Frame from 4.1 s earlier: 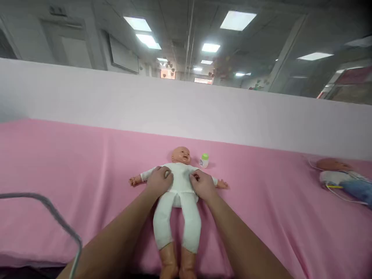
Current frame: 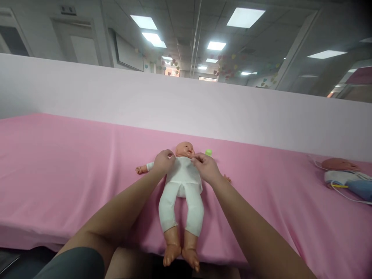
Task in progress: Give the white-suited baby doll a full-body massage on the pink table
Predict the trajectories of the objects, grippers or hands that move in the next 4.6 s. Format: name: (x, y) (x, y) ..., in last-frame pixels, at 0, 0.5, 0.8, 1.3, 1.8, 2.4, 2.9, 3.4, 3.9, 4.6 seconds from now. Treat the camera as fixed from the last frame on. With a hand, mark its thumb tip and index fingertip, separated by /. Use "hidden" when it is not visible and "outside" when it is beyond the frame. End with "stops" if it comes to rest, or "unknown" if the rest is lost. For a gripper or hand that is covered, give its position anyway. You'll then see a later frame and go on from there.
white-suited baby doll: (183, 178) (182, 190) (183, 191) (185, 193) stops
left hand: (173, 157)/(174, 156) (179, 156)/(175, 154) (181, 147)/(178, 145) (185, 152)/(182, 146) (186, 151)/(184, 149) stops
right hand: (192, 161)/(189, 160) (191, 166)/(194, 170) (195, 150)/(193, 154) (192, 150)/(191, 147) (190, 151)/(191, 149) (193, 153)/(192, 148) stops

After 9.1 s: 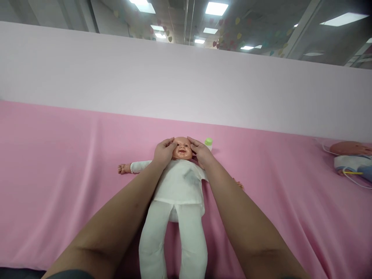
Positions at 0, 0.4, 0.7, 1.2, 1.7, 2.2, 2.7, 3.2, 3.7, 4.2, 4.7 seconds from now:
left hand: (176, 143)/(175, 139) (184, 153)/(173, 137) (181, 151)/(175, 137) (179, 149)/(172, 138) (175, 147)/(171, 139) (175, 145)/(173, 139) (180, 151)/(172, 139) (175, 148)/(171, 139) (176, 147)/(171, 139) (177, 151)/(170, 139) (174, 146)/(170, 140)
right hand: (188, 143)/(187, 137) (182, 158)/(189, 135) (181, 153)/(189, 136) (180, 150)/(186, 136) (184, 148)/(185, 138) (187, 144)/(184, 139) (180, 153)/(187, 140) (185, 148)/(186, 139) (183, 146)/(185, 139) (181, 152)/(186, 140) (187, 144)/(185, 139)

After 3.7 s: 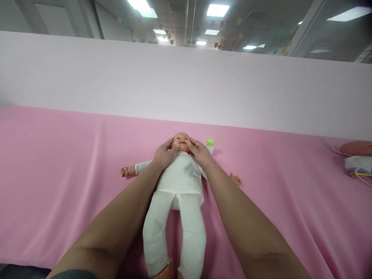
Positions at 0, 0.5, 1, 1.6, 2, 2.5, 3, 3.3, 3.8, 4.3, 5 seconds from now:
right hand: (186, 144)/(188, 139) (183, 150)/(188, 139) (189, 143)/(187, 138) (182, 151)/(188, 138) (184, 151)/(188, 138) (188, 145)/(187, 139) (181, 151)/(188, 140) (183, 150)/(188, 139) (189, 143)/(188, 139) (183, 150)/(188, 139) (187, 143)/(187, 139)

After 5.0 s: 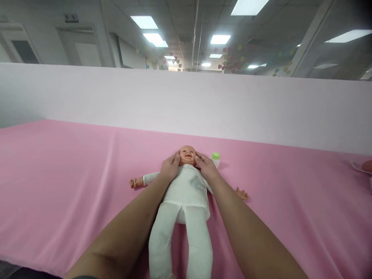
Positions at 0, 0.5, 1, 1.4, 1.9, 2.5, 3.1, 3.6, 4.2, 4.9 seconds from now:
left hand: (179, 155)/(179, 151) (186, 162)/(178, 151) (178, 156)/(178, 151) (185, 160)/(177, 150) (181, 159)/(178, 150) (177, 156)/(179, 151) (193, 139)/(194, 140) (206, 141)/(209, 149) (208, 147)/(213, 153) (176, 148)/(184, 149)
right hand: (194, 156)/(193, 151) (187, 163)/(193, 153) (191, 159)/(192, 151) (187, 159)/(191, 150) (190, 161)/(192, 150) (196, 154)/(194, 151) (217, 151)/(215, 145) (215, 156)/(215, 150) (213, 153)/(212, 151) (193, 151)/(189, 146)

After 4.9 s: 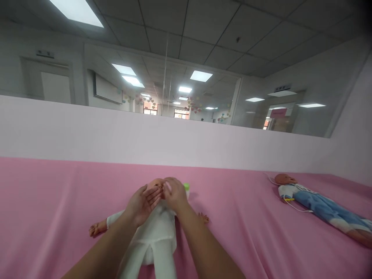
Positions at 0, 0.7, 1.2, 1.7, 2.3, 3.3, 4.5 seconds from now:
left hand: (150, 186)/(157, 186) (120, 192)/(139, 187) (122, 193)/(144, 191) (131, 193)/(154, 193) (118, 191)/(141, 188) (154, 213)/(152, 203) (158, 242)/(167, 224)
right hand: (165, 187)/(162, 182) (106, 268)/(121, 216) (116, 246)/(133, 208) (114, 254)/(132, 207) (110, 271)/(125, 215) (158, 256)/(152, 225) (165, 229)/(166, 203)

